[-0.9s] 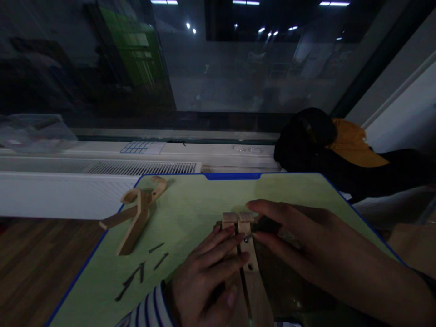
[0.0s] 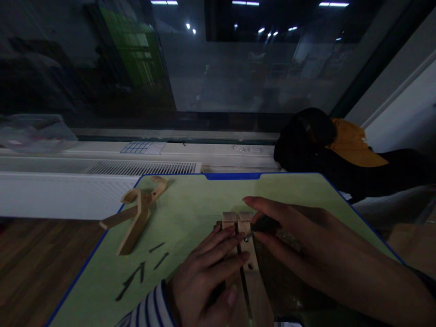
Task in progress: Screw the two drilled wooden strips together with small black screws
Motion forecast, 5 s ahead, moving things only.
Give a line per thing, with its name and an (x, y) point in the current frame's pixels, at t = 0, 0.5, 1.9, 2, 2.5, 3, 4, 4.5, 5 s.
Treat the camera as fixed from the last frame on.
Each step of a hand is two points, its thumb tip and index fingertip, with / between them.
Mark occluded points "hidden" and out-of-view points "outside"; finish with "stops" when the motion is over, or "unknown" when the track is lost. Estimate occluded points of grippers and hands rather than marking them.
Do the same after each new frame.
stubby black screwdriver: (264, 224) (264, 221) (259, 219) (259, 220) (261, 219) (259, 221) (259, 221) (258, 220) (256, 214)
right hand: (269, 234)/(243, 204) (265, 236)/(247, 196) (266, 233)/(246, 198) (264, 233)/(245, 200) (262, 232)/(244, 200) (271, 232)/(243, 201) (263, 231)/(243, 200) (268, 231)/(241, 205) (260, 228)/(243, 195)

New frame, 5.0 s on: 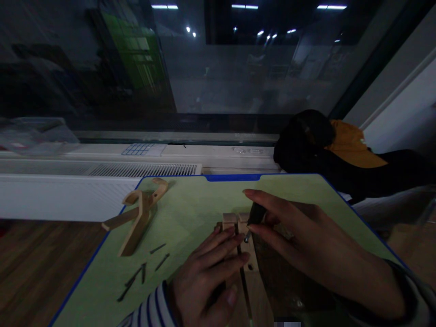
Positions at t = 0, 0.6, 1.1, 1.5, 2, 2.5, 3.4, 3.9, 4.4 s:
right hand: (259, 229)/(243, 196) (266, 230)/(251, 202) (263, 234)/(249, 208) (262, 233)/(247, 204) (258, 233)/(246, 206) (263, 234)/(243, 207) (261, 230)/(245, 199) stops

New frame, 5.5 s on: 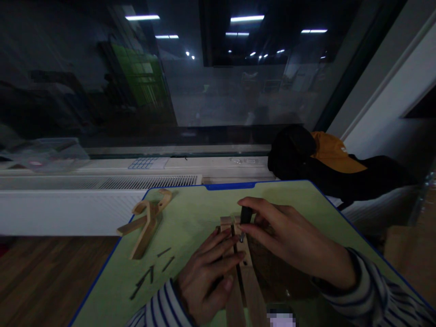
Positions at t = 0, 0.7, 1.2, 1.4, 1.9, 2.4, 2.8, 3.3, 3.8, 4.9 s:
left hand: (232, 279)/(247, 256) (219, 244)/(228, 241) (245, 228)/(247, 219) (244, 227)/(246, 226) (243, 228)/(244, 229) (242, 228)/(241, 232) (243, 228)/(243, 232) (244, 228)/(242, 231) (249, 231)/(242, 233) (249, 237)/(246, 236)
right hand: (244, 228)/(236, 205) (246, 230)/(237, 205) (252, 222)/(236, 200) (250, 221)/(234, 201) (251, 225)/(234, 208) (249, 224)/(236, 209) (252, 225)/(236, 206) (248, 225)/(237, 211) (262, 214)/(248, 197) (246, 224)/(240, 231)

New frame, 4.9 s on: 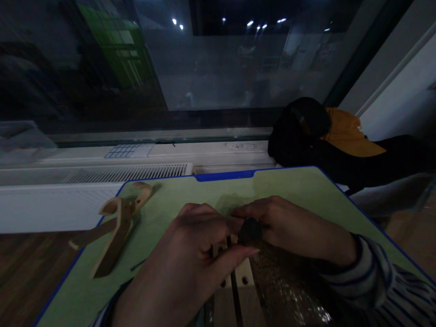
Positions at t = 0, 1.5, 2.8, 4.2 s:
left hand: (250, 250)/(246, 248) (252, 252)/(244, 252) (253, 250)/(243, 249) (245, 238)/(244, 245)
right hand: (245, 226)/(238, 236) (245, 228)/(244, 238) (271, 218)/(246, 196) (257, 240)/(233, 222)

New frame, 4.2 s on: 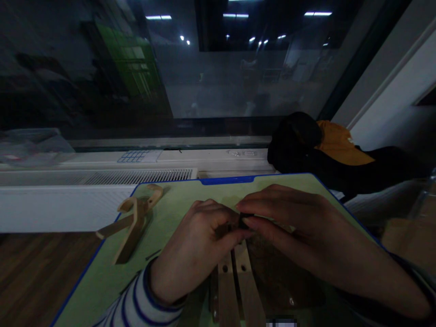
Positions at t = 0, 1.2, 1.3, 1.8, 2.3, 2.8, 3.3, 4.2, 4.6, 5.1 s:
right hand: (253, 225)/(235, 212) (252, 229)/(230, 212) (252, 227)/(230, 212) (248, 228)/(230, 212) (248, 229)/(234, 216) (256, 229)/(235, 213) (261, 227)/(243, 225) (256, 225)/(240, 224) (256, 225)/(240, 222) (251, 225)/(236, 221)

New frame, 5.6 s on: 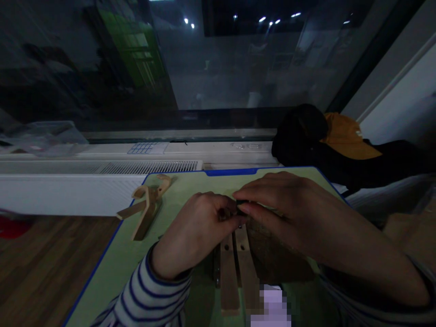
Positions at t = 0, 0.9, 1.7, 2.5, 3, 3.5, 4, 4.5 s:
stubby black screwdriver: (241, 208) (242, 206) (244, 204) (246, 201) (249, 202) (248, 201) (247, 201) (246, 205)
left hand: (240, 215)/(236, 221) (213, 217)/(210, 223) (219, 220)/(233, 216) (238, 213)/(240, 211) (247, 213)/(251, 213) (247, 213)/(250, 217) (247, 213)/(250, 219) (246, 214)/(248, 221)
right hand: (245, 209)/(241, 214) (244, 203)/(236, 197) (251, 200)/(241, 193) (253, 198)/(241, 191) (257, 200)/(244, 191) (252, 198)/(244, 192) (254, 202)/(239, 192) (251, 203)/(239, 198)

